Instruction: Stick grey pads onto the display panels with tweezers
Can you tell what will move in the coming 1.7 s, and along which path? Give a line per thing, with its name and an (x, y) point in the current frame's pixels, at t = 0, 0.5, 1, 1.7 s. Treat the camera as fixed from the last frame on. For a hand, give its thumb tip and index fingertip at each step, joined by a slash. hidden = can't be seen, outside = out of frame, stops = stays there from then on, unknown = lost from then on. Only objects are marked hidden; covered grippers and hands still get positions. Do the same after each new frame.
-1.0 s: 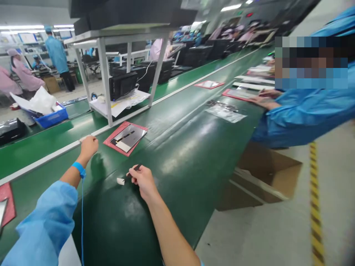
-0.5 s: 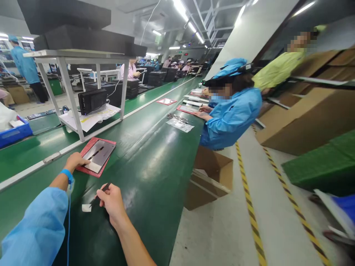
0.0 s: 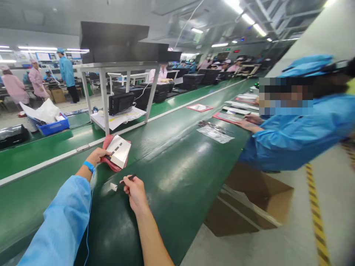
display panel on pink bubble wrap: (118, 151) (111, 176) (115, 238) (99, 234)
black tweezers: (128, 180) (151, 178) (134, 208) (112, 241)
small grey adhesive pad: (114, 187) (146, 177) (124, 222) outside
left hand: (113, 147)/(112, 150) (105, 173)/(106, 175) outside outside
right hand: (124, 176)/(127, 179) (151, 173)/(152, 179) (128, 207)/(136, 204) (106, 244)/(111, 243)

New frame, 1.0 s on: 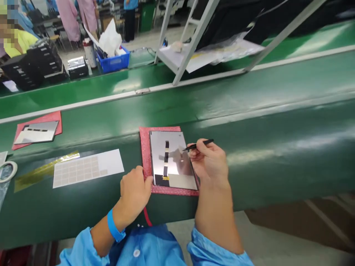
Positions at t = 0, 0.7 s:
display panel on pink bubble wrap: (171, 160) (152, 154)
black tweezers: (199, 145) (168, 160)
small grey adhesive pad: (179, 153) (153, 174)
left hand: (152, 177)/(148, 175) (145, 184)/(144, 174)
right hand: (194, 141)/(198, 143) (160, 160)/(165, 162)

